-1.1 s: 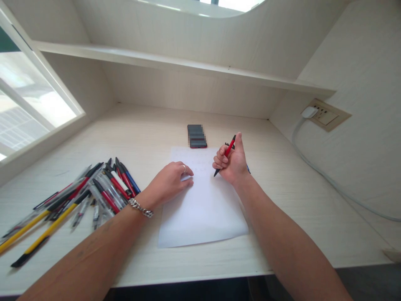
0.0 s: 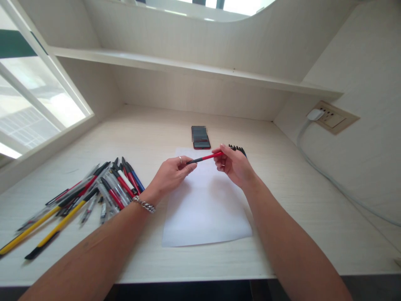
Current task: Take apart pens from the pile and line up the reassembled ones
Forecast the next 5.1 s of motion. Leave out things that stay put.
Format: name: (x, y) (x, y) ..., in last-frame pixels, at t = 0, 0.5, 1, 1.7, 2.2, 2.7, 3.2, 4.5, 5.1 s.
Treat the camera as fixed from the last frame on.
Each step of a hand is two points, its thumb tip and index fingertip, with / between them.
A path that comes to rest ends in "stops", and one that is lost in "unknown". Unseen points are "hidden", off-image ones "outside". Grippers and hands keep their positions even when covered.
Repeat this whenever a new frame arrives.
red pen with black grip: (208, 157) (204, 166) (224, 154) (252, 163) (252, 163) (251, 163) hidden (251, 162) (251, 162)
clear pen (main barrel): hidden hidden hidden hidden hidden hidden hidden (79, 183) (78, 171)
left hand: (196, 165)/(194, 169) (195, 159)/(194, 165) (200, 171)/(199, 167) (199, 176)/(199, 174) (199, 177)/(199, 175) (199, 177)/(199, 175) (196, 174)/(196, 174) (75, 193)/(74, 198) (82, 169)/(80, 174)
right hand: (222, 145)/(214, 153) (209, 169)/(205, 169) (225, 157)/(221, 156) (251, 161)/(250, 162) (250, 160)/(248, 160) (250, 160)/(248, 160) (245, 155)/(242, 155) (200, 185)/(198, 186) (201, 185)/(197, 187)

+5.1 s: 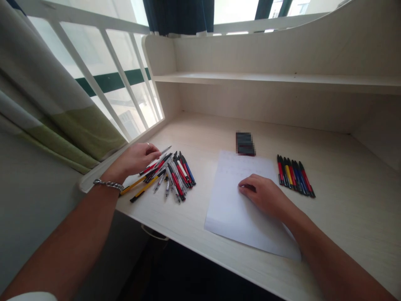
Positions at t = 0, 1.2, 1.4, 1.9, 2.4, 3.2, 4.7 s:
clear pen (main barrel): (159, 155) (244, 178) (244, 182) (245, 186) (244, 184) (244, 178) (245, 171)
left hand: (162, 154)/(158, 157) (253, 170)/(248, 169) (250, 173)/(247, 174) (249, 174)/(245, 176) (234, 171)/(233, 174) (245, 178)/(238, 181) (245, 173)/(244, 173)
right hand: (243, 187)/(238, 189) (260, 185)/(256, 186) (258, 186)/(254, 187) (257, 185)/(254, 185) (260, 182)/(254, 184) (259, 182)/(254, 184) (255, 169)/(252, 175)

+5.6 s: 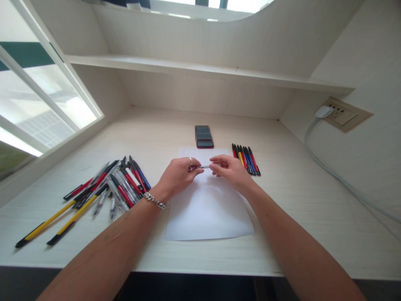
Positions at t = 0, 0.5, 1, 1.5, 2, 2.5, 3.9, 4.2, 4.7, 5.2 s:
clear pen (main barrel): (200, 167) (200, 167) (200, 167) (200, 167) (200, 167) (199, 167) (192, 165) (187, 163) (181, 159) (184, 161)
black ink refill: hidden hidden hidden hidden hidden hidden (202, 164) (199, 162) (193, 156) (197, 159)
left hand: (203, 170)/(202, 168) (202, 170)/(201, 168) (201, 171)/(203, 166) (201, 170)/(203, 167) (200, 170)/(202, 168) (200, 169)/(202, 167) (195, 166)/(199, 165) (191, 164)/(195, 164) (185, 158)/(188, 157) (189, 161)/(193, 161)
right hand: (211, 166)/(210, 162) (210, 167)/(210, 162) (211, 165)/(210, 164) (212, 163)/(211, 169) (210, 167)/(209, 168) (210, 168)/(208, 163) (214, 165)/(213, 162) (218, 163)/(216, 160) (219, 158)/(216, 156) (210, 160)/(207, 158)

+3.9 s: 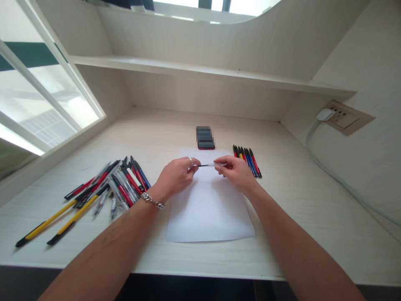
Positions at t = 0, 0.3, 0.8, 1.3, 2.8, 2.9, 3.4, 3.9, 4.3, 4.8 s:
clear pen (main barrel): (193, 166) (188, 164) (183, 159) (186, 162) (187, 162) (186, 162) (187, 163) (188, 164) (190, 165) (185, 162)
clear pen grip section: (219, 165) (218, 163) (216, 158) (215, 161) (207, 162) stops
black ink refill: (203, 166) (200, 164) (194, 157) (198, 160) (199, 158) (199, 159) (200, 161) (200, 162) (204, 164) (208, 167)
left hand: (196, 167)/(200, 166) (192, 165)/(196, 165) (186, 159)/(189, 158) (191, 162)/(194, 162) (192, 162)/(195, 160) (192, 162)/(195, 161) (192, 163)/(196, 162) (192, 165)/(197, 164) (194, 166)/(199, 165) (190, 163)/(194, 161)
right hand: (215, 167)/(214, 163) (219, 164)/(217, 161) (220, 160)/(217, 157) (211, 161)/(208, 160) (215, 163)/(210, 163) (213, 164)/(208, 164) (210, 165)/(207, 165) (216, 158)/(211, 157) (216, 164)/(211, 165) (220, 166)/(215, 168)

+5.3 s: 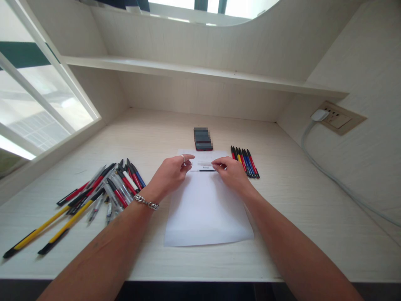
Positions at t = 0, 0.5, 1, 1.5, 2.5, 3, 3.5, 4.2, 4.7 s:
clear pen (main barrel): (185, 166) (199, 169) (201, 170) (198, 170) (188, 169) (189, 169) (197, 173) (192, 169) (187, 168)
left hand: (190, 164)/(195, 160) (202, 170)/(207, 170) (204, 170)/(205, 175) (201, 172)/(204, 170) (194, 171)/(197, 169) (193, 170)/(198, 168) (207, 175)/(210, 169) (200, 171)/(203, 166) (194, 168)/(198, 167)
right hand: (216, 166)/(212, 165) (207, 164)/(202, 169) (207, 167)/(203, 171) (208, 170)/(204, 167) (211, 176)/(204, 173) (212, 171)/(206, 170) (205, 166)/(202, 173) (207, 170)/(202, 170) (210, 174)/(207, 175)

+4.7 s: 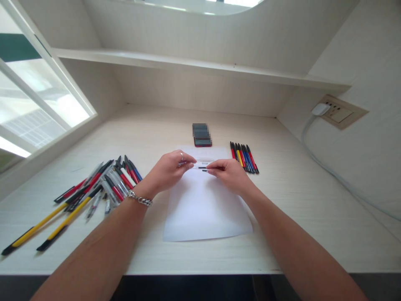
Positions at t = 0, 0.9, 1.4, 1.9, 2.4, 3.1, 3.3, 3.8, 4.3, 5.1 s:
clear pen (main barrel): (185, 164) (199, 167) (206, 174) (205, 181) (206, 180) (206, 180) (207, 180) (194, 170) (194, 157) (196, 161)
small white pen click piece: (207, 171) (206, 176) (206, 176) (206, 176) (206, 176) (206, 176) (206, 176) (206, 176) (208, 174) (207, 157)
left hand: (192, 164)/(196, 163) (202, 167)/(203, 163) (197, 161)/(195, 163) (193, 160)/(190, 163) (180, 156)/(181, 157) (191, 168)/(192, 167) (205, 180)/(202, 175) (199, 170)/(198, 172) (192, 162)/(194, 161) (196, 164)/(199, 162)
right hand: (209, 170)/(206, 170) (211, 167)/(208, 162) (215, 174)/(212, 175) (215, 182)/(211, 182) (230, 153)/(232, 163) (225, 158)/(226, 166) (229, 157)/(228, 165) (220, 164)/(218, 168) (209, 174)/(207, 175) (211, 157)/(207, 157)

